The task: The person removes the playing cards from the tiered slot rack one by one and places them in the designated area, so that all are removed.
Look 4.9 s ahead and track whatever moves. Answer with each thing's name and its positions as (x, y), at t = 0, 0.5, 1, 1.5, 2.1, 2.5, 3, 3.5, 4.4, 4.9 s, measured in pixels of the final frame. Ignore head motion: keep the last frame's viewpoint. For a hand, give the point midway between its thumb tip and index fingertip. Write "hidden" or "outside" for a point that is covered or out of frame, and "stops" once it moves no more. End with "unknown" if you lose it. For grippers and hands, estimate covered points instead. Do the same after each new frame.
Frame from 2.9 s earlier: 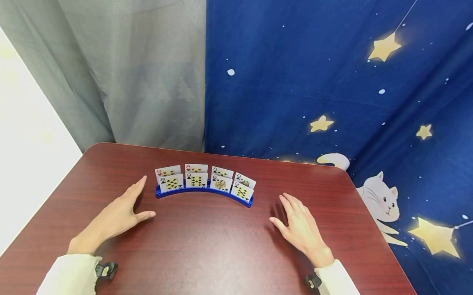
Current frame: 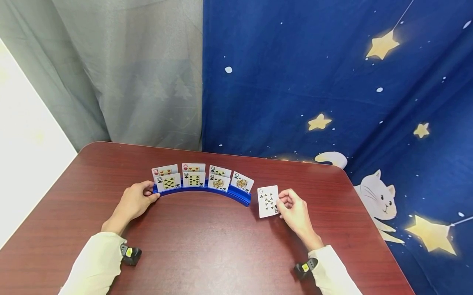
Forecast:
queen of clubs playing card: (242, 182) (242, 182) (242, 182) (242, 182) (242, 182) (248, 179) (269, 182) (280, 188) (283, 197) (283, 197)
right hand: (274, 201) (268, 193) (268, 194) (265, 193) (246, 189) (252, 185) (274, 184) (282, 189) (285, 198) (284, 198)

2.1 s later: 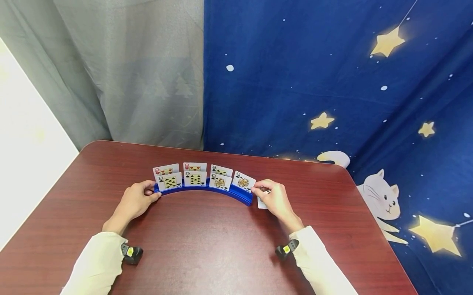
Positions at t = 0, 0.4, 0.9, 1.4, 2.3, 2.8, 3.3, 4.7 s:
queen of clubs playing card: (244, 182) (249, 179) (271, 182) (282, 187) (285, 197) (285, 197) hidden (286, 200)
right hand: (248, 189) (254, 185) (276, 184) (284, 188) (286, 198) (285, 198) (269, 188) (226, 184)

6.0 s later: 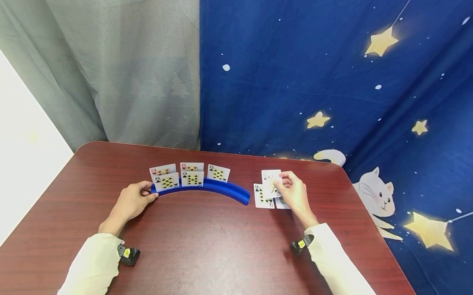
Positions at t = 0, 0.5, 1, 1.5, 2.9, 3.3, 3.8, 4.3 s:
queen of spades playing card: (272, 184) (289, 187) (296, 189) (299, 193) (298, 197) (304, 198) stops
right hand: (272, 180) (287, 183) (294, 185) (298, 189) (290, 187) (271, 184) (251, 183) (232, 181)

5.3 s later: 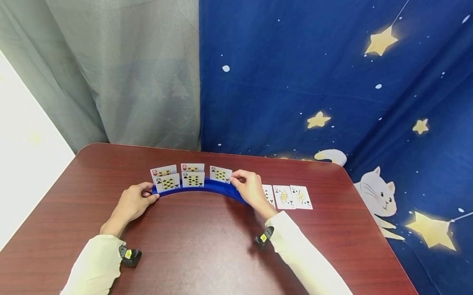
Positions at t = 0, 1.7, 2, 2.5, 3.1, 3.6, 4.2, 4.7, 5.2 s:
black eight playing card: (220, 175) (271, 176) (281, 178) (296, 185) (311, 191) (318, 195) stops
right hand: (226, 178) (276, 177) (286, 179) (302, 185) (316, 191) (323, 194) (323, 199) (311, 188) (275, 179)

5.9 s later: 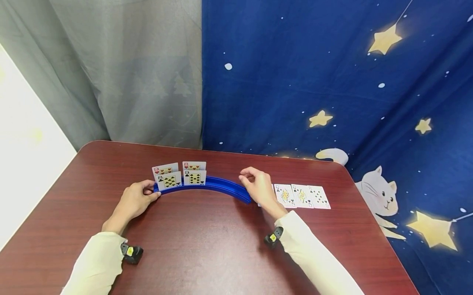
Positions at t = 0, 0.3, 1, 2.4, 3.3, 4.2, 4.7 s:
nine of spades playing card: (194, 178) (194, 178) (195, 178) (245, 195) (269, 216) (268, 220) (264, 219)
right hand: (236, 175) (218, 177) (200, 179) (252, 194) (276, 213) (275, 218) (265, 199)

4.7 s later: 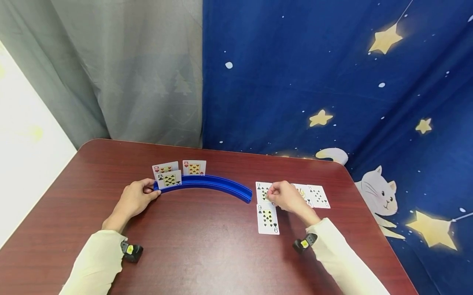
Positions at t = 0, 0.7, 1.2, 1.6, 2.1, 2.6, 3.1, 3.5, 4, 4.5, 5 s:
ten of hearts playing card: (194, 168) (194, 168) (194, 168) (196, 167) (216, 166) (241, 174) (263, 185) (279, 199) (288, 217) (290, 222) (289, 222)
right hand: (265, 198) (217, 172) (200, 169) (200, 168) (220, 167) (245, 174) (267, 187) (283, 201) (293, 219) (296, 226) (292, 219)

